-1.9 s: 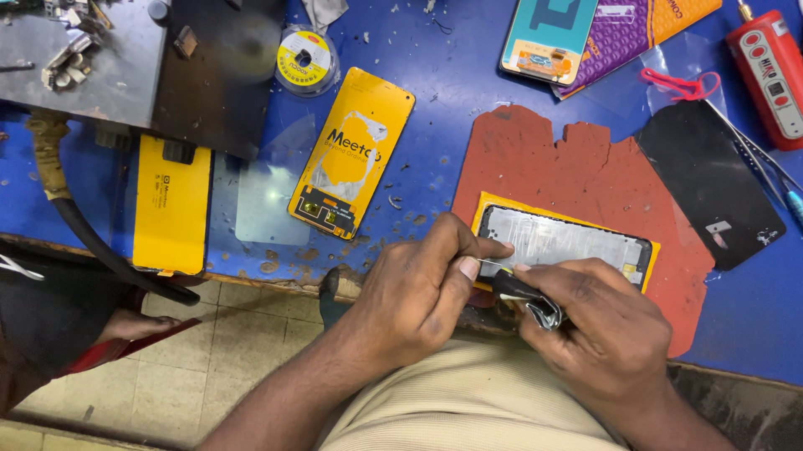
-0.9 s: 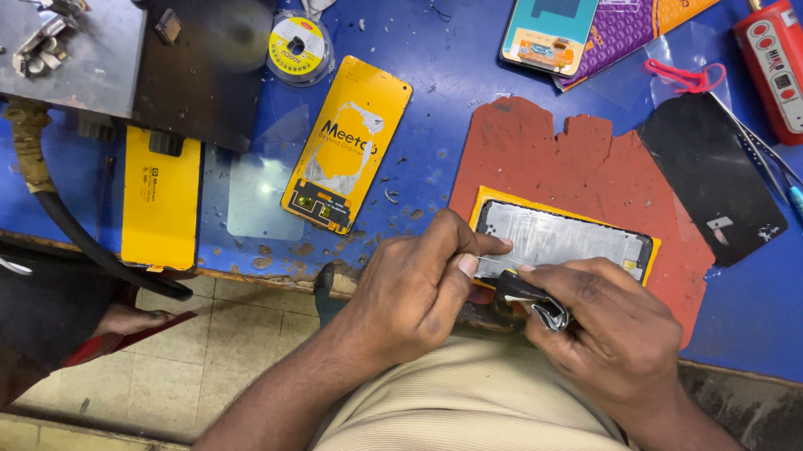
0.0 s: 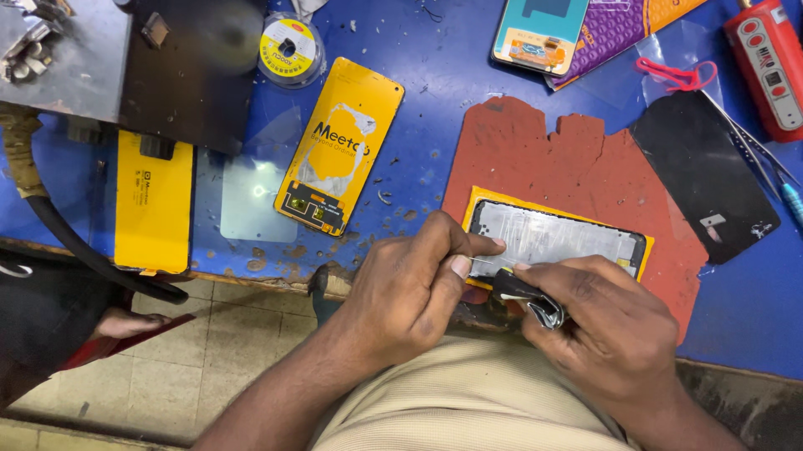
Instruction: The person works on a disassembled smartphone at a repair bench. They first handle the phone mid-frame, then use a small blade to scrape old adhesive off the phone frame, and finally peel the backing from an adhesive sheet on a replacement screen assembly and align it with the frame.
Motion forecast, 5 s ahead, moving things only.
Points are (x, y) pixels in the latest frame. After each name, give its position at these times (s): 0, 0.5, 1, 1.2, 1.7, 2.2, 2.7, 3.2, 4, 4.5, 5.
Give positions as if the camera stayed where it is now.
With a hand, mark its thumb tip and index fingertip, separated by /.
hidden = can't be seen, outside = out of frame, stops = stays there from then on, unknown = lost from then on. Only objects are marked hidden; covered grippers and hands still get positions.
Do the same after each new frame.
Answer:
black glue tube: (527, 296) (534, 295) (537, 295) (533, 293) (538, 294) (550, 298) (556, 300) (554, 300) (565, 302) (576, 304) (568, 302)
right hand: (524, 306)/(533, 269) (528, 306)/(535, 269) (529, 307)/(534, 269) (528, 308)/(534, 269) (534, 312)/(540, 272) (548, 312)/(552, 272) (552, 307)/(554, 273) (550, 314)/(558, 275) (561, 317)/(567, 274) (569, 317)/(575, 274) (566, 318)/(573, 278)

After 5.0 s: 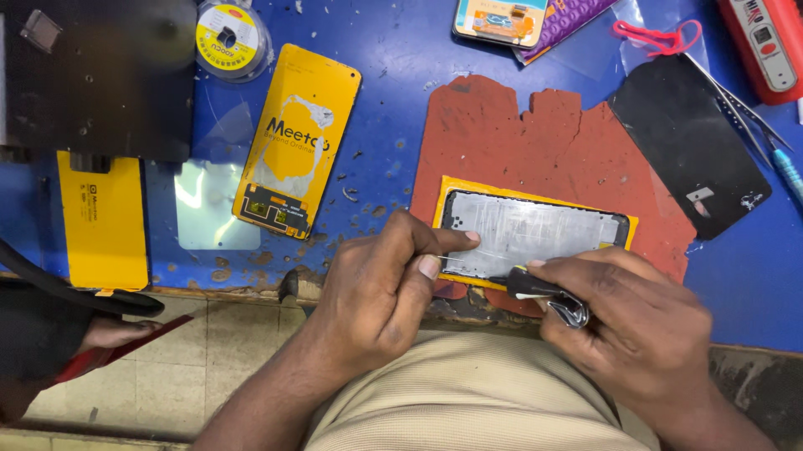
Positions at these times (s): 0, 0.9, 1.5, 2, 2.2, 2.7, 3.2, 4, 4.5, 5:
black glue tube: (547, 292) (570, 296) (570, 297) (567, 296) (582, 298) stops
right hand: (546, 308)/(551, 266) (565, 308)/(571, 267) (568, 309)/(575, 271) (565, 309)/(572, 269) (575, 305)/(581, 268) (574, 309)/(581, 271) (575, 309)/(582, 272) (583, 310)/(588, 273) stops

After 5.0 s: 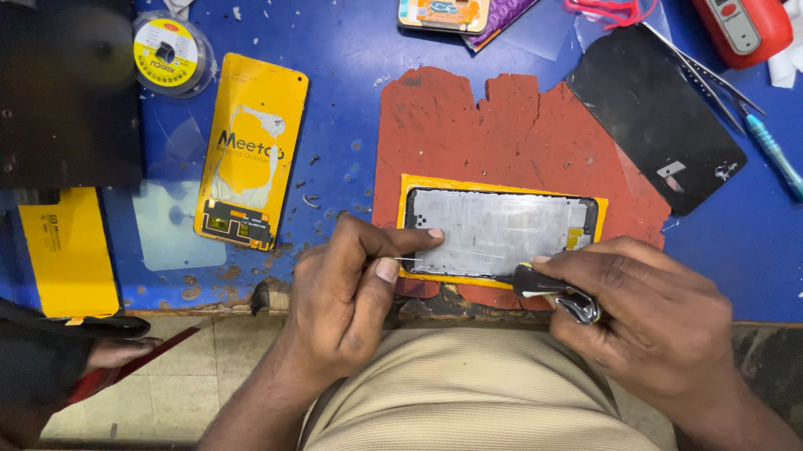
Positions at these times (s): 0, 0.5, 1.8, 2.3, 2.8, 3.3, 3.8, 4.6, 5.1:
black glue tube: (555, 288) (560, 289) (569, 289) (576, 288) (585, 290) (590, 291) (590, 293) (596, 294) (589, 293)
right hand: (555, 302)/(555, 263) (556, 303)/(558, 263) (565, 304)/(567, 261) (571, 305)/(573, 262) (575, 308)/(583, 263) (579, 308)/(588, 264) (580, 310)/(587, 264) stops

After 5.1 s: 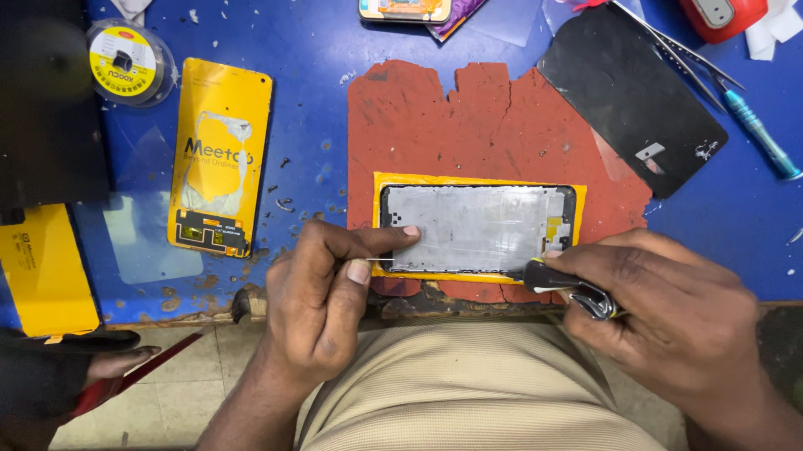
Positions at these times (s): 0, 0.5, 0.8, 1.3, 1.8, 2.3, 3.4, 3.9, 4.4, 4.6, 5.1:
black glue tube: (568, 283) (580, 280) (571, 282) (588, 280) (585, 283) (588, 281) (602, 284) (588, 281) (599, 280) stops
right hand: (567, 301)/(570, 253) (571, 296)/(575, 252) (566, 300)/(569, 252) (579, 294)/(581, 249) (575, 302)/(583, 254) (583, 301)/(591, 250) (592, 307)/(600, 253) (584, 304)/(592, 252) (588, 306)/(596, 251) (590, 306)/(598, 251) (597, 303)/(603, 251)

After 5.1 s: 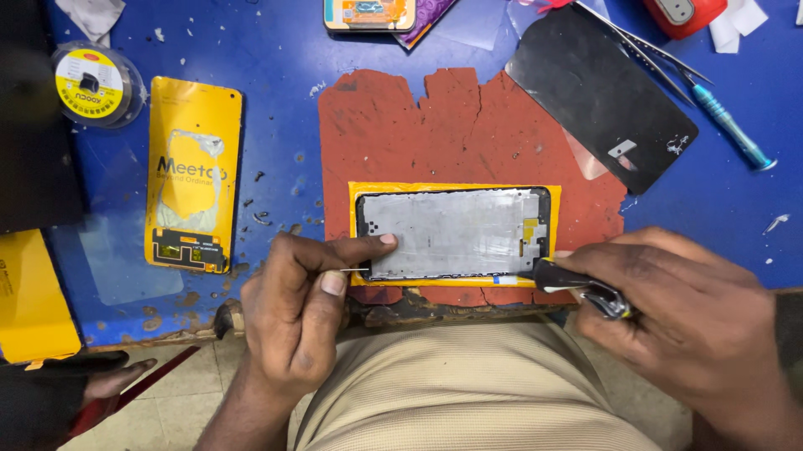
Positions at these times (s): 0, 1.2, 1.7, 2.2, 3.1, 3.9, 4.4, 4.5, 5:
black glue tube: (581, 282) (591, 283) (586, 284) (602, 283) (600, 287) (614, 284) (611, 283) (618, 280) (625, 279)
right hand: (574, 304)/(577, 252) (585, 299)/(587, 253) (584, 302)/(588, 251) (600, 293)/(598, 249) (601, 293)/(604, 252) (612, 290)/(611, 249) (612, 288)/(613, 245) stops

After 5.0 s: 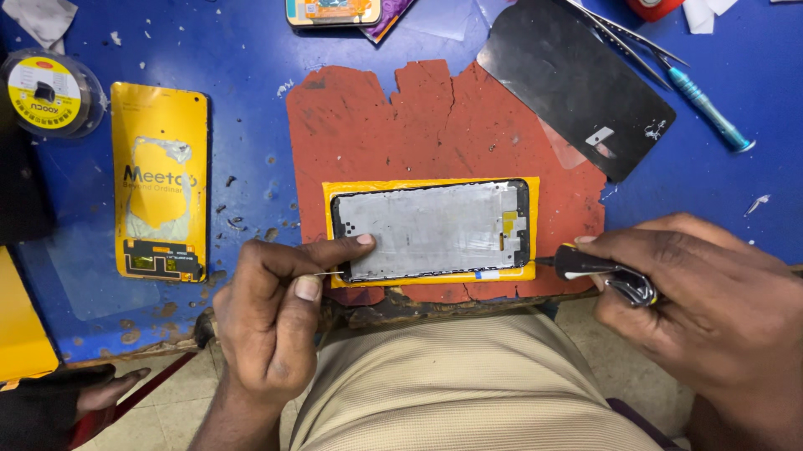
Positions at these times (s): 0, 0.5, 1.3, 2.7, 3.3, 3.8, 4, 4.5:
black glue tube: (604, 269) (599, 269) (603, 261) (604, 242) (607, 233) (607, 231) (607, 228) (606, 218)
right hand: (598, 277)/(595, 233) (603, 267)/(597, 229) (602, 263)/(598, 222) (604, 241)/(602, 201) (603, 232)/(605, 195) (600, 226)/(604, 189) stops

